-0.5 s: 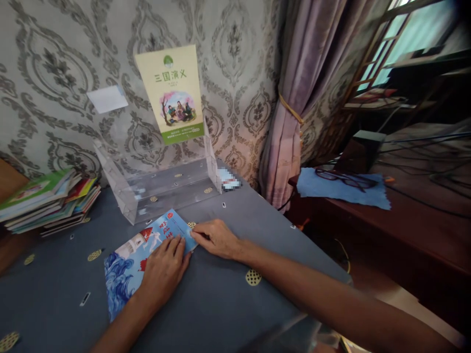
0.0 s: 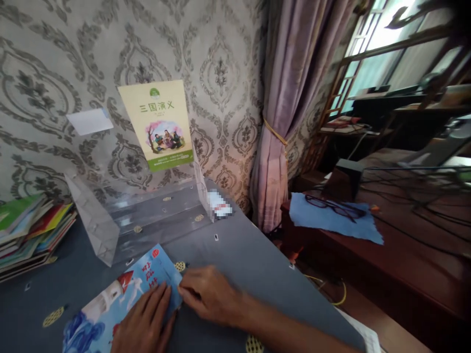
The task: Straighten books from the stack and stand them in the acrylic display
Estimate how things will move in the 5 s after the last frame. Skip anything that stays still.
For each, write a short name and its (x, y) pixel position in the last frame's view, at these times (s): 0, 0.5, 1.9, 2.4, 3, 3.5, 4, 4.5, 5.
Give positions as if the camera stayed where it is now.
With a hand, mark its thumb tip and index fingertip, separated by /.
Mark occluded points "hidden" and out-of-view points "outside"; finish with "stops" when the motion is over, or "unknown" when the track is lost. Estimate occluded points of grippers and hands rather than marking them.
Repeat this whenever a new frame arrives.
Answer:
blue illustrated fairy-tale book: (125, 309) (127, 300) (161, 312) (165, 310) (168, 312) (167, 313) (165, 308) (162, 311) (160, 312)
right hand: (179, 291)/(185, 299) (182, 291)/(186, 298) (195, 259)/(197, 261) (163, 331)/(170, 343) outside outside outside (191, 268)/(188, 268) (190, 274)/(187, 271)

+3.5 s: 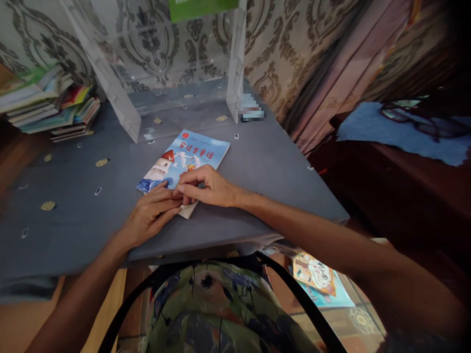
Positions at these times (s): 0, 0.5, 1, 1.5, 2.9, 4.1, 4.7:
blue illustrated fairy-tale book: (185, 169) (183, 168) (180, 172) (179, 173) (193, 177) stops
left hand: (180, 209)/(189, 206) (181, 210)/(190, 207) (191, 211)/(198, 196) (176, 190)/(185, 175) (178, 155)/(177, 149) (204, 138)/(217, 136) (203, 138)/(215, 138)
right hand: (178, 188)/(181, 201) (182, 203)/(181, 208) (209, 151)/(205, 153) (207, 156)/(205, 155) (202, 151)/(196, 152) (211, 147)/(207, 145) (216, 144)/(206, 144)

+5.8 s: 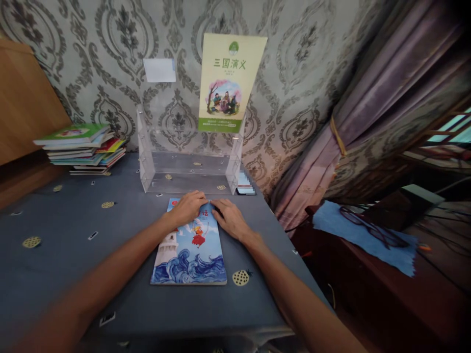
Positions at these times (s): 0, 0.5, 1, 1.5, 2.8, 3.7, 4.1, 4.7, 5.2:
left hand: (198, 204)/(207, 206) (167, 202)/(179, 203) (158, 211)/(175, 207) (148, 240)/(167, 236) (181, 247)/(193, 245) (205, 209)/(214, 206) (204, 209)/(213, 207) (204, 210)/(213, 207) (205, 226)/(216, 225)
right hand: (212, 210)/(207, 203) (212, 210)/(208, 203) (212, 210)/(207, 203) (211, 211)/(206, 204) (212, 210)/(207, 202) (212, 212)/(209, 197) (216, 224)/(209, 210) (224, 274)/(214, 265) (226, 301)/(212, 291)

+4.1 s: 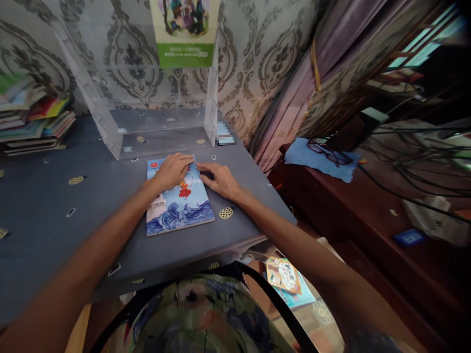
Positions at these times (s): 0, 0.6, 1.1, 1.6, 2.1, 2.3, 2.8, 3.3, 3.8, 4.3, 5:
left hand: (187, 165)/(196, 161) (187, 166)/(196, 162) (191, 180)/(201, 177) (191, 231)/(211, 228) (157, 249)/(176, 243) (143, 254)/(164, 246) (144, 254)/(165, 246) (146, 248)/(166, 240) (154, 199)/(156, 186) (149, 174)/(144, 169) (161, 177)/(162, 177)
right hand: (201, 176)/(192, 165) (214, 213)/(204, 209) (218, 231)/(205, 227) (219, 231)/(206, 227) (217, 230)/(206, 225) (213, 229)/(203, 224) (178, 256)/(172, 227) (206, 240)/(193, 225) (210, 228)/(197, 227) (210, 228)/(199, 227) (208, 216)/(202, 201)

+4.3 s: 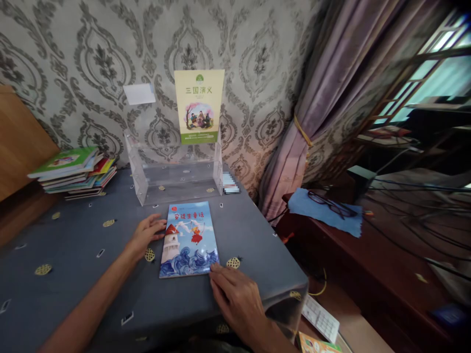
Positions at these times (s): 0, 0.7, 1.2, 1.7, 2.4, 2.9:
blue illustrated fairy-tale book: (188, 236) (189, 235) (190, 236) (180, 199) (184, 202) (185, 202)
left hand: (167, 221)/(162, 216) (176, 226)/(176, 224) (171, 227)/(176, 222) unknown
right hand: (216, 279)/(206, 277) (214, 266)/(209, 250) (208, 236)/(208, 235) (205, 211)/(206, 212) (203, 211)/(202, 213) (203, 212)/(202, 201)

